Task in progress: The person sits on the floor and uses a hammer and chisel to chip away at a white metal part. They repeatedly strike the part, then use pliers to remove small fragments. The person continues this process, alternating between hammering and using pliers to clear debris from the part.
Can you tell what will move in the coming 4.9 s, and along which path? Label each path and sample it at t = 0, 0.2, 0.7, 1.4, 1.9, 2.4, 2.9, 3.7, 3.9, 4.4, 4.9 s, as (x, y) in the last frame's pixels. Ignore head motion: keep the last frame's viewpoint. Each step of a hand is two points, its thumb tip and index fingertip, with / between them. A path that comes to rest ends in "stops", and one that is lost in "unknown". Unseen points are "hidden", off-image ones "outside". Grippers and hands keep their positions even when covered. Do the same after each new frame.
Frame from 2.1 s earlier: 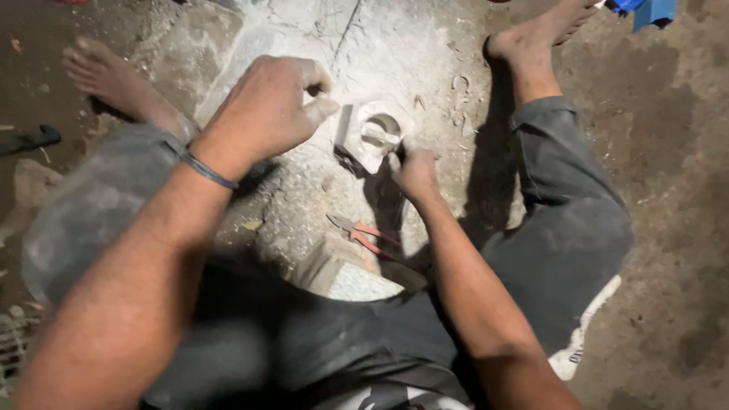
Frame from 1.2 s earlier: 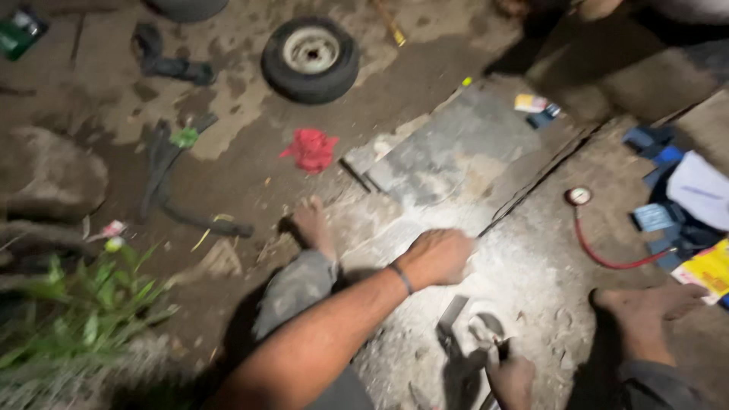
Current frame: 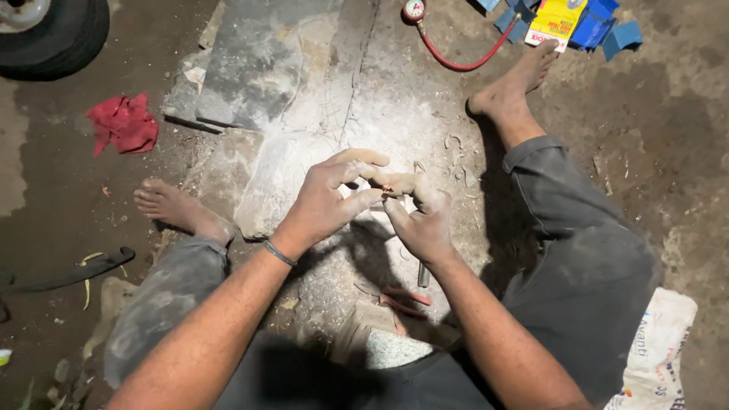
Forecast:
small copper wire piece: (386, 190) (387, 189) (392, 182) (395, 199) (425, 200) (556, 296) hidden hidden hidden hidden hidden
white printed bag with orange stripe: (654, 353) (654, 353) (654, 353) (654, 353) (654, 353) (639, 376) (620, 359) (664, 354) stops
left hand: (378, 196)/(383, 179) (378, 194)/(377, 182) (360, 180)/(367, 152) (346, 172)/(340, 163) (353, 167)/(353, 154) (312, 183)/(310, 172) (309, 184)/(305, 170) (331, 192)/(322, 169) (346, 199)/(332, 181) (369, 183)/(363, 167) (399, 197)/(407, 188)
right hand: (389, 196)/(389, 187) (398, 191)/(397, 178) (402, 188)/(404, 181) (405, 216)/(404, 212) (426, 204)/(435, 195) (564, 291)/(553, 299) (580, 317)/(576, 319) (474, 182)/(478, 176) (474, 175)/(475, 166) (429, 185)/(436, 180) (430, 202)/(439, 204)

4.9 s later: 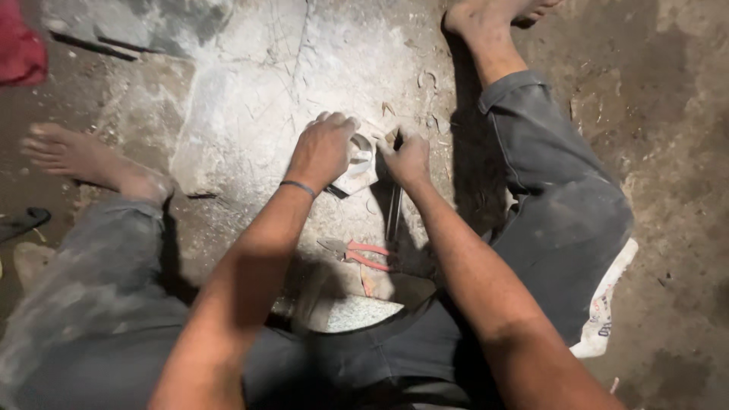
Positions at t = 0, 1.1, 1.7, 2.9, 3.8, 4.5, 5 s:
small hammer with metal handle: (395, 200) (389, 169) (421, 157) (390, 160) (427, 116) (419, 125) (440, 138)
left hand: (342, 140)/(352, 127) (360, 132)/(357, 131) (351, 131)/(358, 131) (338, 113)/(344, 103) (376, 145)/(359, 139) (357, 146)/(357, 142) (361, 147)/(358, 143)
right hand: (382, 141)/(392, 143) (386, 162)/(391, 162) (399, 170)/(409, 180) (381, 172)/(392, 172) (404, 130)/(405, 137) (396, 147)/(403, 147) (407, 157)/(408, 150)

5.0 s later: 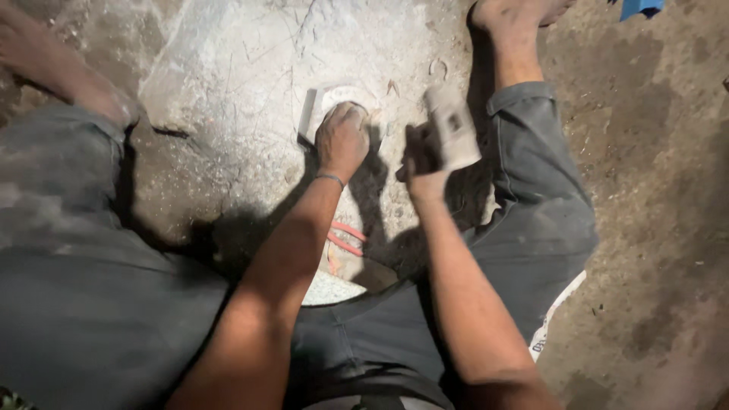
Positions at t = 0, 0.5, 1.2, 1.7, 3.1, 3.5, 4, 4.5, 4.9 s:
small hammer with metal handle: (442, 139) (403, 145) (367, 172) (373, 159) (388, 134) (395, 130) (392, 133) (394, 136) (391, 139)
left hand: (363, 125)/(361, 120) (371, 125)/(369, 121) (375, 114)/(375, 113) (364, 119)/(365, 113) (360, 124)/(360, 114) (359, 118)/(359, 114) (360, 117)/(361, 117) (361, 119)/(362, 115) (366, 129)/(361, 117)
right hand: (406, 148)/(408, 142) (394, 146)/(412, 140) (386, 134)/(392, 132) (374, 147)/(380, 153) (376, 143)/(384, 136) (389, 136)/(399, 141) (386, 141)/(393, 131) (384, 146)/(394, 145) (380, 148)/(391, 142)

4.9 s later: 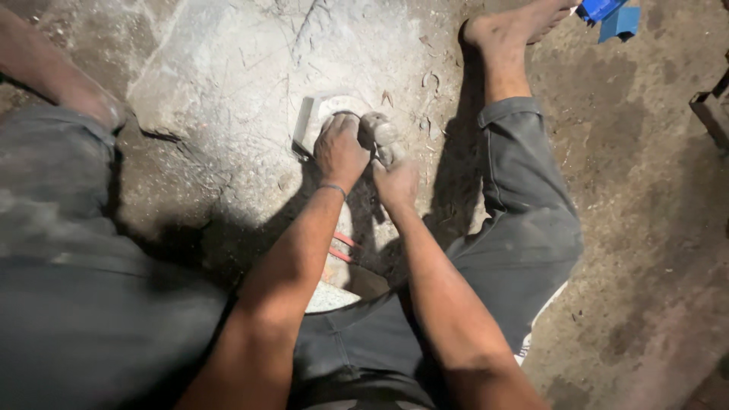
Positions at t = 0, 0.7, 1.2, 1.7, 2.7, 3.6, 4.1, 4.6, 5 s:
small hammer with metal handle: (384, 148) (398, 159) (336, 194) stops
small copper wire piece: hidden (365, 122) (388, 140) (371, 132) (368, 127) hidden hidden hidden hidden
left hand: (361, 138)/(356, 126) (359, 129)/(357, 125) (371, 141)/(376, 133) (300, 77)/(297, 57) (273, 84)/(272, 49) (268, 82)/(273, 62) (269, 85)/(272, 67) (260, 82)/(271, 67) (273, 81)/(272, 61)
right hand: (374, 158)/(385, 152) (381, 159)/(382, 175) (382, 143)/(390, 132) (369, 140)/(377, 138) (363, 136)/(370, 116) (355, 151)/(361, 147) (356, 151)/(360, 145) (357, 151)/(356, 136) (356, 145)/(355, 126)

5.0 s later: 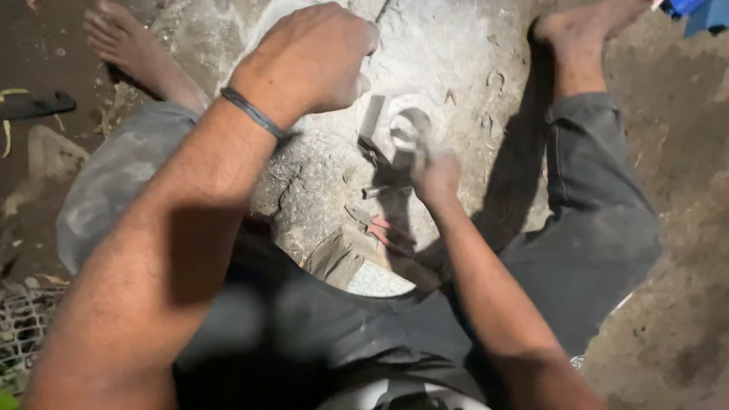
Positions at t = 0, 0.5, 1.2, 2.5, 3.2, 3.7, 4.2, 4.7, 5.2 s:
small hammer with metal handle: (383, 191) (383, 191) (383, 191) (383, 191) (413, 199) (473, 161) (446, 149) (440, 152) (439, 159)
small copper wire piece: hidden (452, 130) (413, 38) (421, 63) (404, 124) (403, 141) hidden hidden hidden
left hand: (356, 85)/(356, 67) (437, 136)/(447, 120) (415, 46)/(415, 67) (425, 87)/(435, 72) (395, 128)/(393, 126) (398, 147)/(395, 145) (397, 148)/(396, 147) (401, 148)/(400, 146) (406, 154)/(401, 148)
right hand: (418, 148)/(418, 131) (445, 134)/(474, 76) (383, 225)/(396, 216) (408, 188)/(414, 189) (423, 186)/(428, 197) (448, 161)/(446, 166) (429, 159)/(429, 165) (427, 163)/(429, 173) (426, 162)/(429, 172)

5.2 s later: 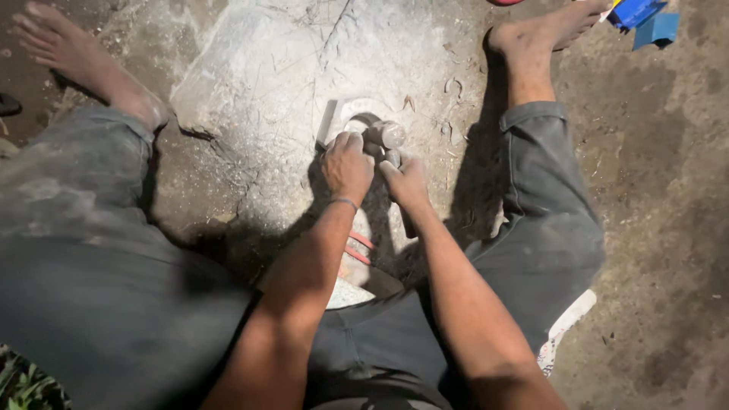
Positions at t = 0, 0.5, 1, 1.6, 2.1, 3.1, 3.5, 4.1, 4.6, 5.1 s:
small hammer with metal handle: (393, 157) (392, 156) (392, 146) (399, 140) (393, 150) (384, 209) stops
small copper wire piece: hidden hidden hidden hidden hidden (382, 147) (366, 148) (361, 140) (359, 136) (368, 146)
left hand: (364, 151)/(359, 143) (367, 147)/(359, 140) (358, 145)/(359, 142) (357, 146)/(358, 145) (362, 148)/(359, 144) (374, 160)/(373, 153) (273, 71)/(256, 44) (274, 84)/(263, 43) (278, 87)/(267, 47) (287, 90)/(281, 54)
right hand: (384, 160)/(387, 170) (383, 161)/(388, 167) (387, 159)/(391, 162) (383, 159)/(389, 168) (384, 154)/(387, 160) (388, 158)/(389, 153) (370, 152)/(378, 149) (372, 139)/(373, 127) (371, 141)/(375, 134) (369, 149)/(376, 146)

